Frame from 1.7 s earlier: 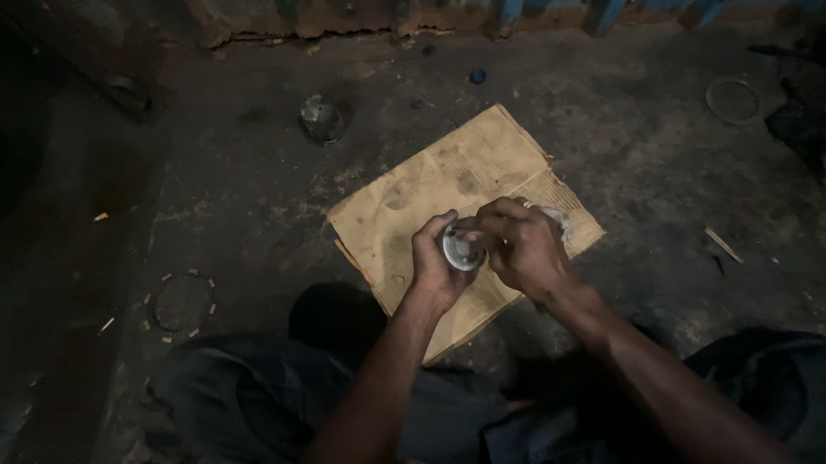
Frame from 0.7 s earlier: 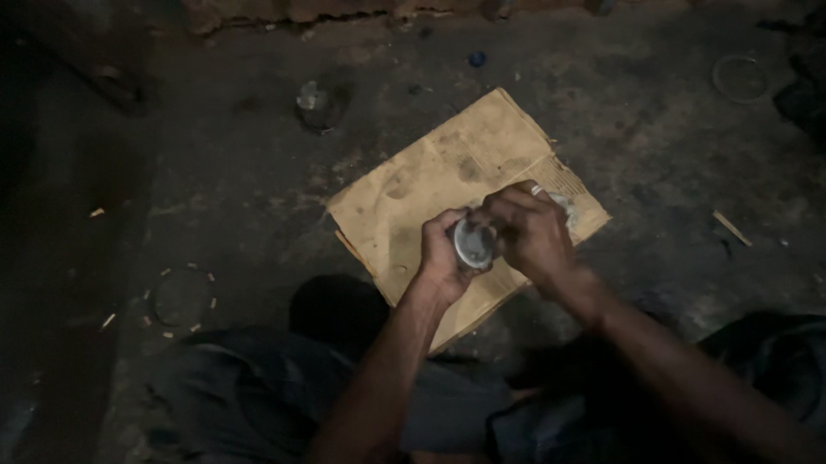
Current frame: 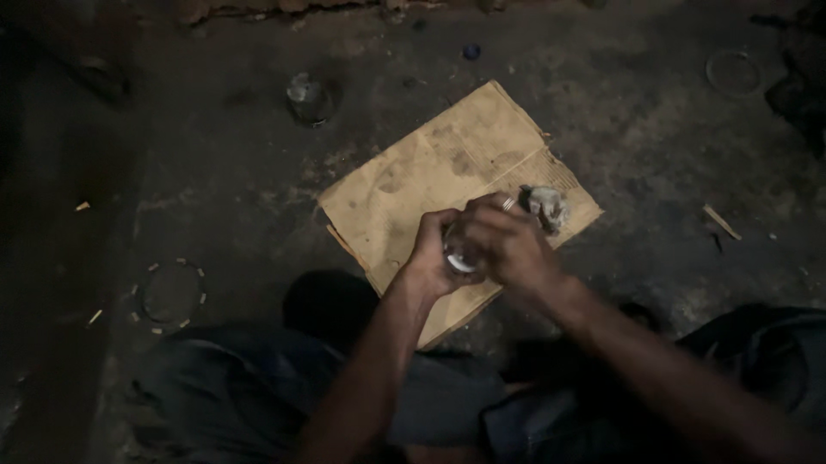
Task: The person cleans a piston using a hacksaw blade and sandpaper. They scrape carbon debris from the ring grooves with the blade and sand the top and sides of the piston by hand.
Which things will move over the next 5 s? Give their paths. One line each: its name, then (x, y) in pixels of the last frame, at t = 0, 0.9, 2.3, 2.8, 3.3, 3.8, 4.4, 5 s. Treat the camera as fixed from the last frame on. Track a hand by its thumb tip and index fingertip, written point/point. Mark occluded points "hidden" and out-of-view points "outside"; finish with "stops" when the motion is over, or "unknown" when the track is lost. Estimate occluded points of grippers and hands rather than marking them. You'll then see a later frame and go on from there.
silver metal piston: (461, 249) (461, 245) (466, 243) (467, 245) (468, 244) (458, 237) (455, 232) (454, 231)
brown sandpaper piece: (484, 222) (501, 207) (472, 232) (473, 233) (476, 223) (513, 185) (482, 197) (465, 223)
left hand: (452, 216)/(473, 225) (455, 207)/(479, 224) (451, 210)/(463, 224) (454, 213)/(463, 225) (452, 212)/(472, 221) (443, 201)/(462, 210) (440, 202)/(457, 215) (438, 198)/(458, 207)
right hand: (474, 257)/(462, 237) (503, 203)/(496, 193) (482, 246)/(472, 226) (480, 239)/(476, 224) (490, 230)/(483, 213) (497, 198)/(517, 154) (460, 218)/(477, 178) (465, 227)/(469, 221)

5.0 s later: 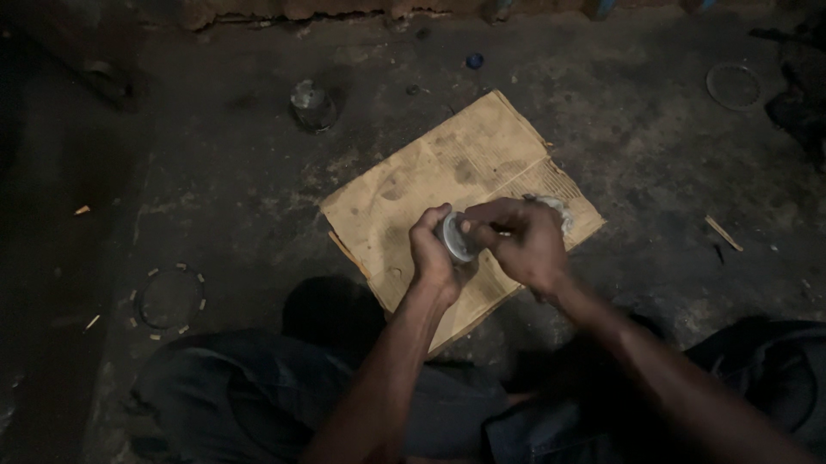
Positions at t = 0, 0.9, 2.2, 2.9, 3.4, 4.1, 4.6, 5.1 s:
silver metal piston: (458, 237) (447, 235) (449, 227) (438, 212) (442, 223) (444, 229) (454, 227) (445, 222)
brown sandpaper piece: (470, 229) (461, 243) (464, 226) (452, 235) (461, 216) (462, 243) (470, 234) (465, 222)
left hand: (442, 203)/(463, 212) (441, 211)/(442, 224) (445, 202)/(448, 207) (421, 191)/(435, 195) (433, 190)/(454, 201) (431, 205)/(452, 213) (448, 200)/(460, 215) (432, 195)/(447, 203)
right hand: (470, 233)/(474, 227) (449, 263)/(449, 217) (469, 260)/(452, 240) (462, 259)/(450, 250) (464, 238)/(456, 209) (462, 267)/(458, 224) (467, 261)/(464, 223) (486, 269)/(474, 248)

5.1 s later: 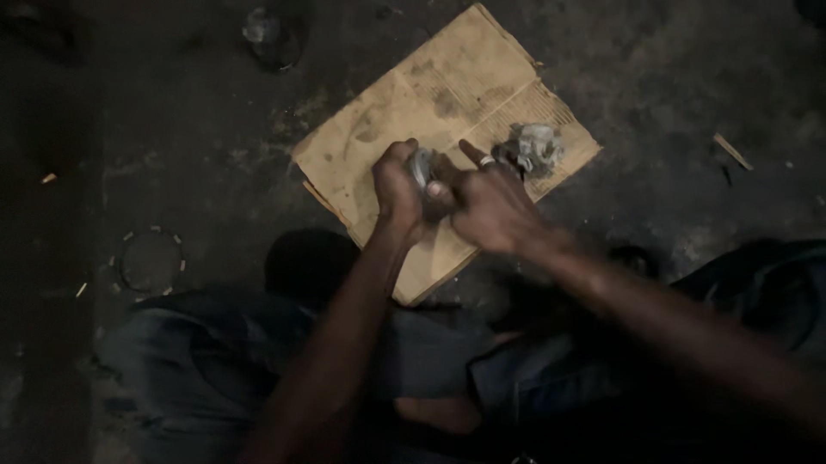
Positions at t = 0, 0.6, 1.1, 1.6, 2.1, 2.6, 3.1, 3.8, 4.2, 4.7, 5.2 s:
silver metal piston: (421, 170) (412, 164) (410, 152) (417, 156) (427, 168) (437, 179) (433, 169) (424, 175) (426, 190) (421, 190) (428, 195)
brown sandpaper piece: (440, 169) (437, 174) (428, 168) (441, 165) (441, 177) (448, 165) (446, 168) (438, 173) (432, 163) (434, 178) (446, 193)
left hand: (404, 142)/(421, 149) (391, 138)/(404, 145) (381, 130)/(394, 137) (392, 128)/(402, 144) (410, 142)/(413, 160) (427, 158)/(427, 172) (421, 142)/(427, 159) (411, 148)/(422, 157) (425, 148)/(435, 159) (417, 145)/(429, 166) (421, 156)/(438, 182)
right hand: (464, 217)/(453, 196) (431, 192)/(422, 167) (422, 193)/(418, 150) (450, 184)/(453, 184) (449, 195)/(448, 183) (450, 186)/(453, 190) (442, 187)/(446, 163) (440, 201)/(441, 185) (441, 234)/(419, 190) (448, 221)/(452, 220) (461, 233)/(456, 207)

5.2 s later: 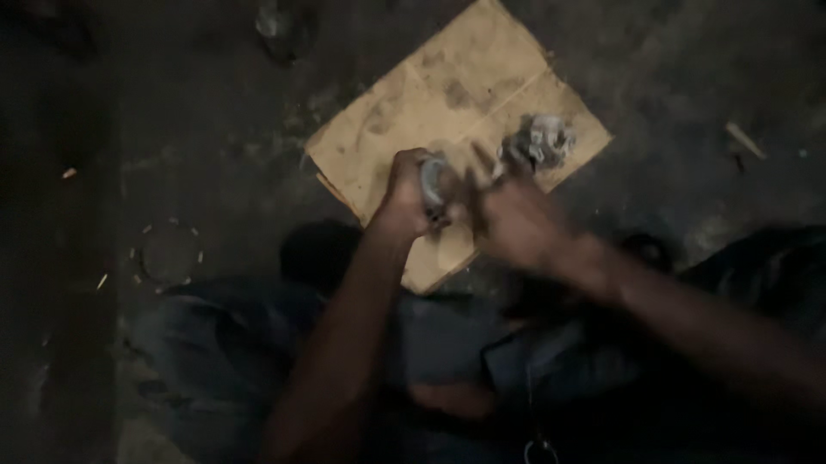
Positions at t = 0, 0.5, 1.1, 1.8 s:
silver metal piston: (434, 187) (432, 190) (438, 192) (420, 175)
crumpled grey rag: (541, 143) (541, 143) (514, 138) (419, 189)
left hand: (426, 148)/(443, 174) (424, 152)/(448, 167) (435, 150)/(456, 171) (417, 126)/(449, 141)
right hand: (467, 226)/(462, 199) (465, 230)/(475, 217) (503, 152)/(515, 123) (434, 211)/(413, 206)

